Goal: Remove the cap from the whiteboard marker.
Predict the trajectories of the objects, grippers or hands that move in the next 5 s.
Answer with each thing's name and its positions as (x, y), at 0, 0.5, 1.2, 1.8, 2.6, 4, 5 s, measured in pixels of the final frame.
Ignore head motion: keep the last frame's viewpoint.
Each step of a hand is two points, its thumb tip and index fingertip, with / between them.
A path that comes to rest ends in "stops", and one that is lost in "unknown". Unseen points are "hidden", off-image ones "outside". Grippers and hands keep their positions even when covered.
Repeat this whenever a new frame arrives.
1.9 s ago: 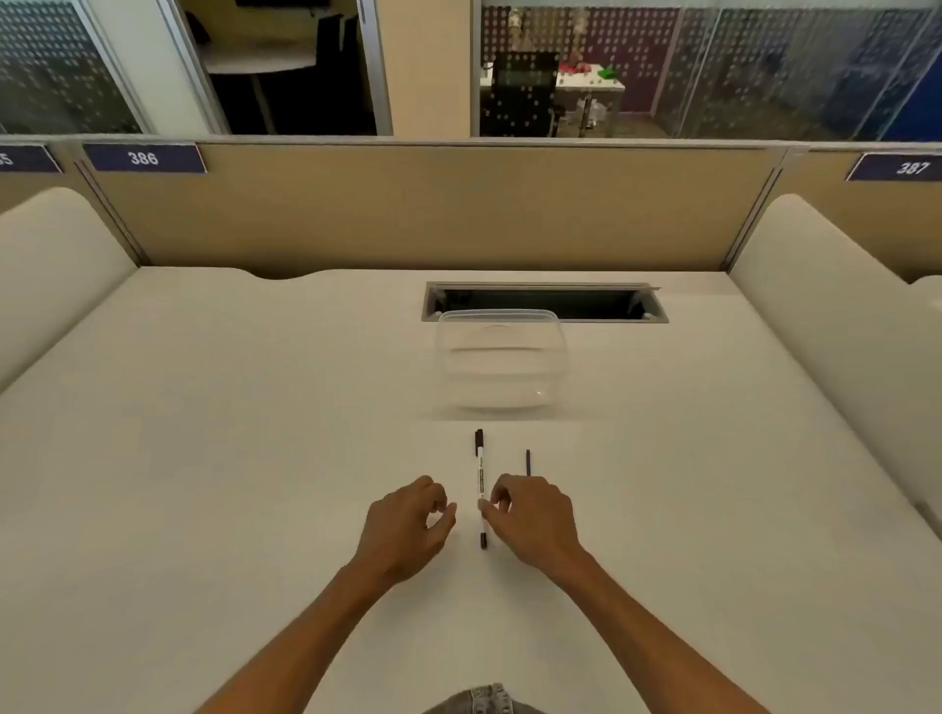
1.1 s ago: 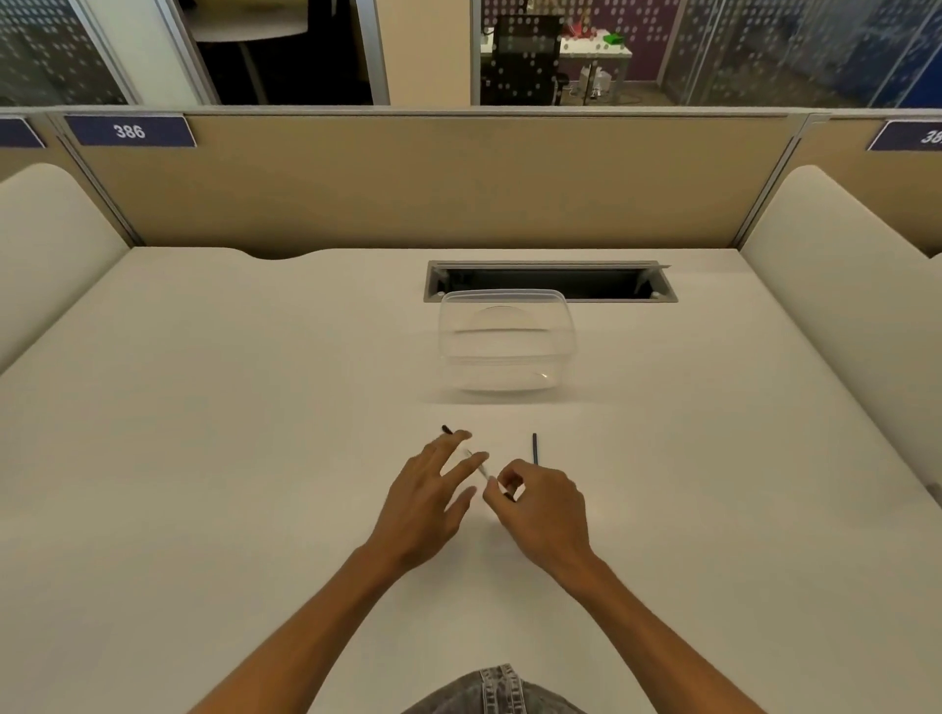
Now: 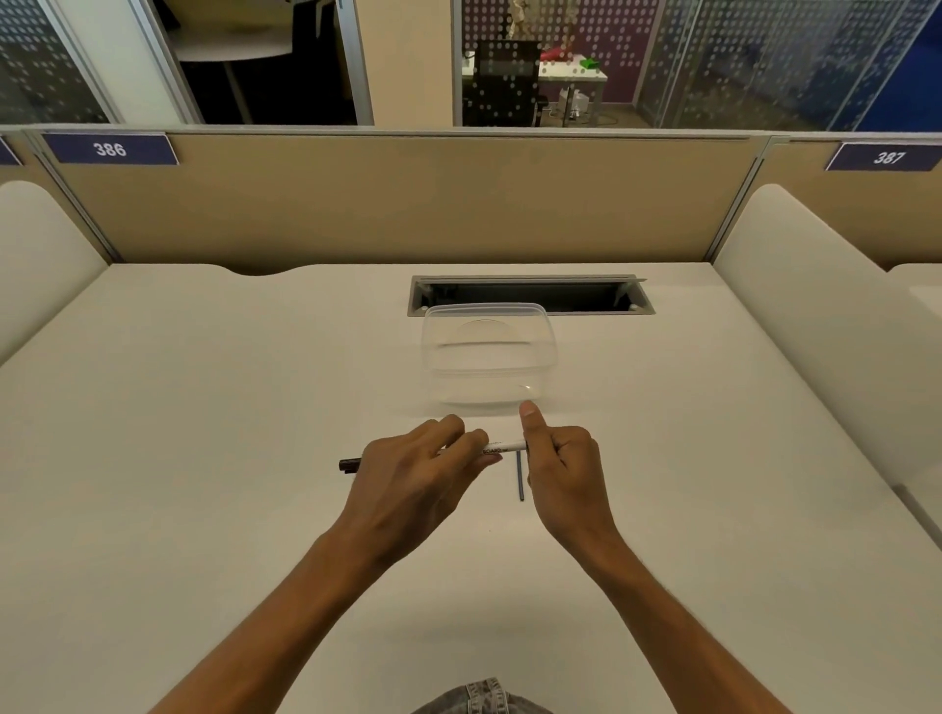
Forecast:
white marker with black cap: (442, 453) (450, 469) (429, 413) (425, 396) (444, 404) (419, 384) (407, 375)
left hand: (490, 455)/(475, 450) (490, 463)/(486, 499) (490, 421)/(477, 413) (474, 418)/(464, 403) (496, 406)/(495, 415) (485, 404)/(485, 375) (505, 404)/(494, 383)
right hand: (527, 404)/(536, 482) (531, 401)/(534, 461) (524, 360)/(527, 431) (514, 354)/(517, 415) (530, 341)/(533, 411) (519, 330)/(519, 393) (517, 332)/(529, 405)

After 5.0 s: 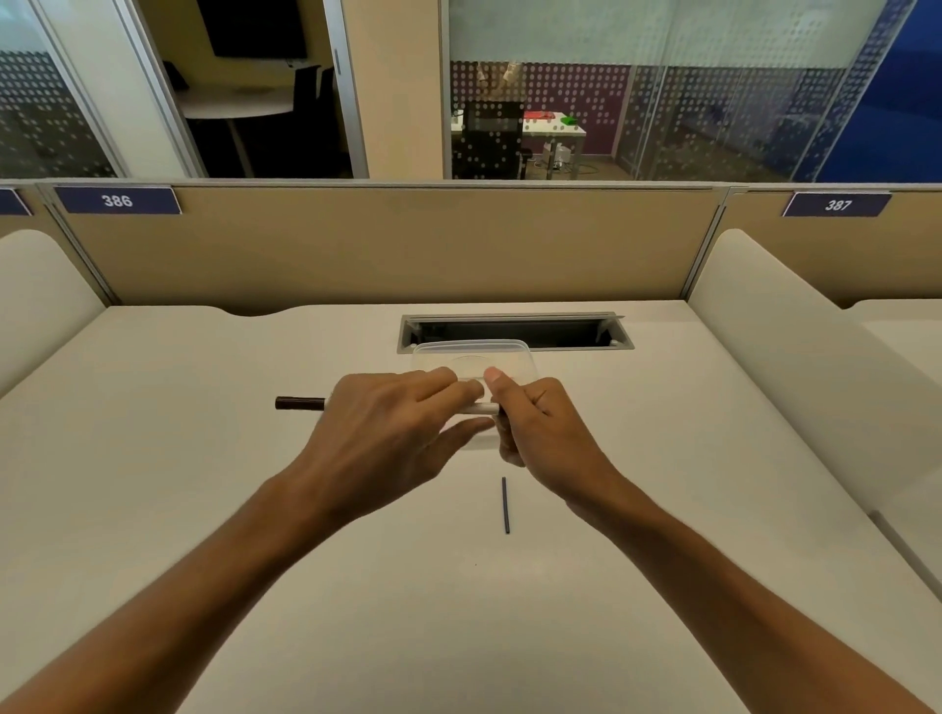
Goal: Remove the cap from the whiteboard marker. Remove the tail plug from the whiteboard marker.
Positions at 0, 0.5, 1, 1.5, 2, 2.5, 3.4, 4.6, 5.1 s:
white marker with black cap: (390, 406) (405, 435) (385, 400) (401, 429) (380, 411) (390, 427) (379, 396) (371, 405) (374, 409)
left hand: (480, 431)/(470, 412) (491, 426)/(492, 452) (467, 419)/(459, 402) (483, 426)/(487, 452) (457, 434)/(477, 402) (489, 398)/(515, 395) (464, 398)/(479, 385) (453, 418)/(463, 410) (453, 422)/(468, 407)
right hand: (492, 365)/(503, 433) (498, 392)/(513, 424) (495, 358)/(495, 422) (486, 401)/(503, 421) (484, 366)/(486, 430) (495, 354)/(509, 428) (498, 389)/(495, 386) (495, 403)/(493, 397) (501, 394)/(486, 422)

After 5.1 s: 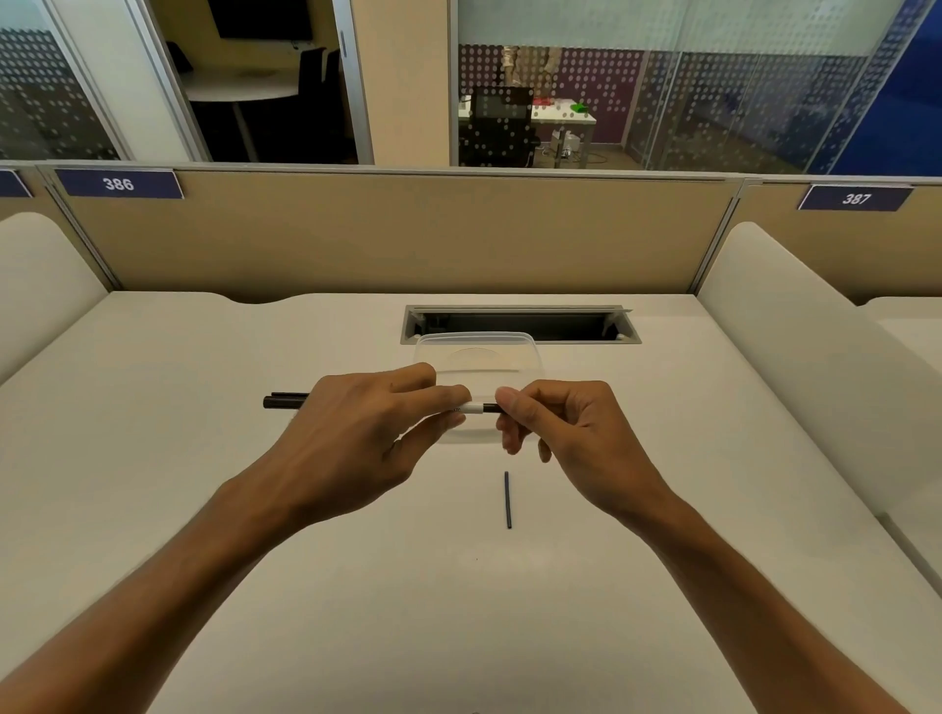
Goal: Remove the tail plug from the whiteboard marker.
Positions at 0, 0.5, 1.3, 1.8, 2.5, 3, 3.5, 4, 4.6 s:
right hand: (507, 392)/(491, 420) (502, 398)/(493, 403) (497, 409)/(492, 396) (506, 398)/(492, 418) (520, 385)/(502, 417) (502, 416)/(497, 406) (512, 394)/(496, 433) (497, 415)/(492, 398) (492, 416)/(484, 415)

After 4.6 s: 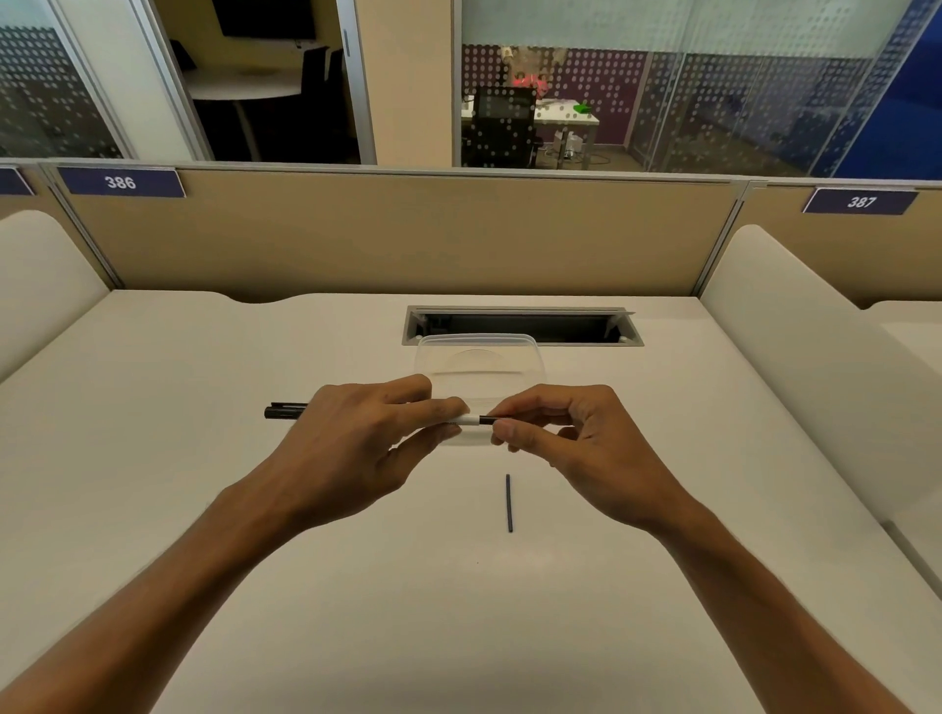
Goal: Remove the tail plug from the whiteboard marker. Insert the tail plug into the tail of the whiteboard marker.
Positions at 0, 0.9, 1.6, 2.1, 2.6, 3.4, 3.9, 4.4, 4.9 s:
white marker with black cap: (374, 415) (352, 426) (345, 469) (340, 472) (336, 463) (401, 463) (428, 463) (437, 449) (412, 481)
short black tail plug: (496, 420) (495, 429) (461, 496) stops
left hand: (449, 432)/(469, 412) (428, 436)/(445, 419) (415, 468)/(429, 456) (409, 470)/(425, 461) (406, 462)/(421, 456) (387, 460)/(400, 460) (372, 492)/(345, 442) (359, 542)/(338, 495) (359, 543)/(338, 496)
right hand: (495, 421)/(487, 420) (516, 438)/(511, 427) (462, 499)/(465, 501) (458, 505)/(466, 510) (453, 457)/(461, 443) (435, 470)/(438, 447) (439, 480)/(440, 482) (420, 472)/(423, 468) (406, 494)/(410, 490)

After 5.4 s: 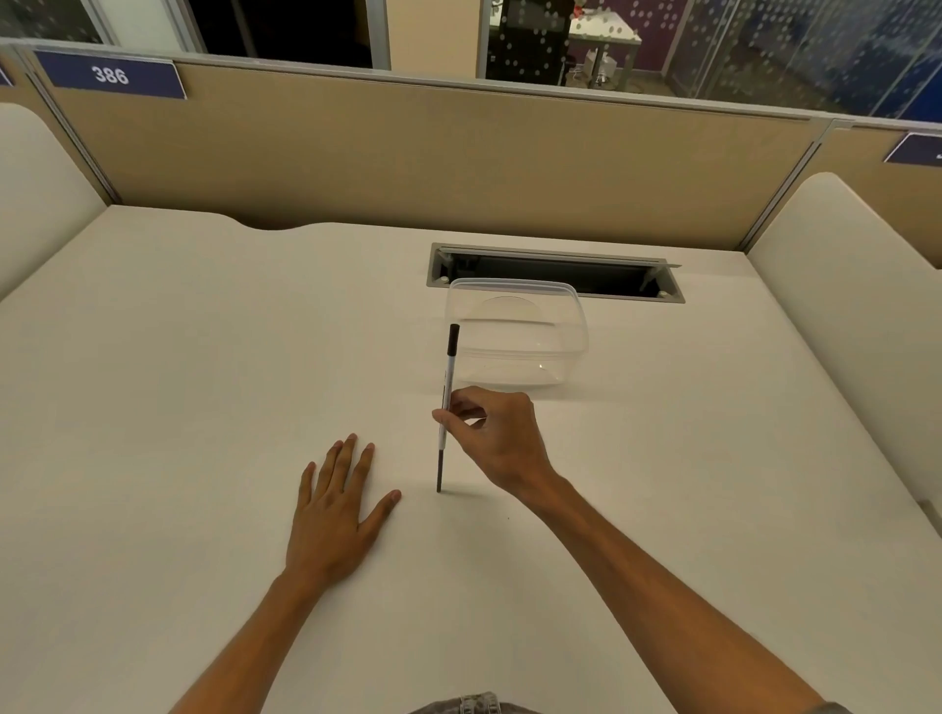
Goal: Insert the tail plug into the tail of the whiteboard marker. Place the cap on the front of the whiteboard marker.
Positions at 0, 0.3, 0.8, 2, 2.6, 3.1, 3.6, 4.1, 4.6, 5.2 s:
white marker with black cap: (447, 389) (454, 365) (452, 437) (382, 491) (385, 454) (397, 446) (401, 448) (409, 451) (412, 448) (419, 446)
thin dark blue ink refill: (440, 464) (443, 451) (441, 453) (441, 453) (490, 335) (499, 344) stops
thin dark blue ink refill: (541, 457) (541, 457) (541, 457) (541, 457) (541, 457) (541, 457) (541, 457) (541, 453) (547, 433) (530, 439)
left hand: (389, 492)/(366, 444) (388, 492)/(366, 444) (390, 482)/(359, 436) (392, 499)/(396, 493) (393, 454)/(397, 447) (403, 446)/(408, 442) (409, 451)/(414, 444) (419, 454)/(425, 447) (422, 450)/(429, 442) (429, 448)/(438, 439)
right hand: (438, 412)/(444, 409) (444, 391)/(450, 388) (460, 454)/(465, 453) (439, 434)/(454, 447) (491, 340)/(494, 339) (504, 302)/(509, 293) (537, 428)/(546, 430) (540, 447)/(546, 458) (548, 439)/(546, 440) (533, 441)/(529, 439)

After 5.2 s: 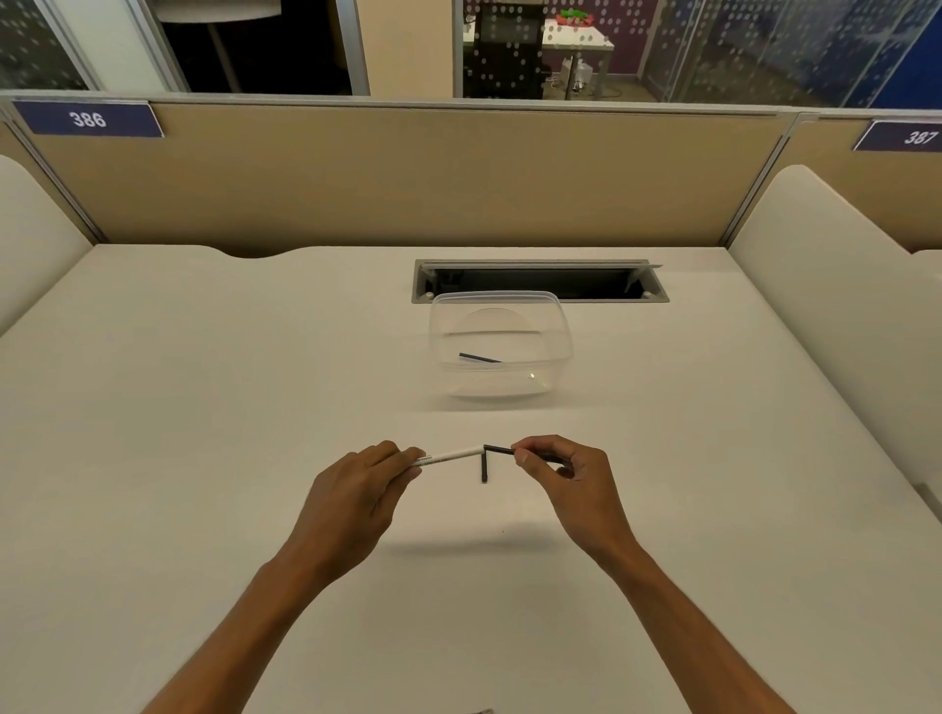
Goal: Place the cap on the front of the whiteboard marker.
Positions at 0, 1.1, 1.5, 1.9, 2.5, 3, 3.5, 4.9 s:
short black tail plug: (484, 465) (484, 465) (484, 465) (484, 465) (484, 458) (496, 445) (501, 441) (500, 461)
left hand: (413, 468)/(423, 458) (419, 472)/(431, 462) (423, 469)/(434, 460) (420, 468)/(431, 461) (415, 479)/(423, 478) (417, 472)/(420, 477) (423, 468)/(428, 471) (441, 468)/(440, 471)
right hand: (519, 453)/(514, 452) (512, 436)/(524, 420) (495, 442)/(497, 437) (502, 438)/(487, 436) (483, 458)/(489, 463) (500, 450)/(498, 451) (512, 444)/(508, 441) (493, 453)/(494, 457)

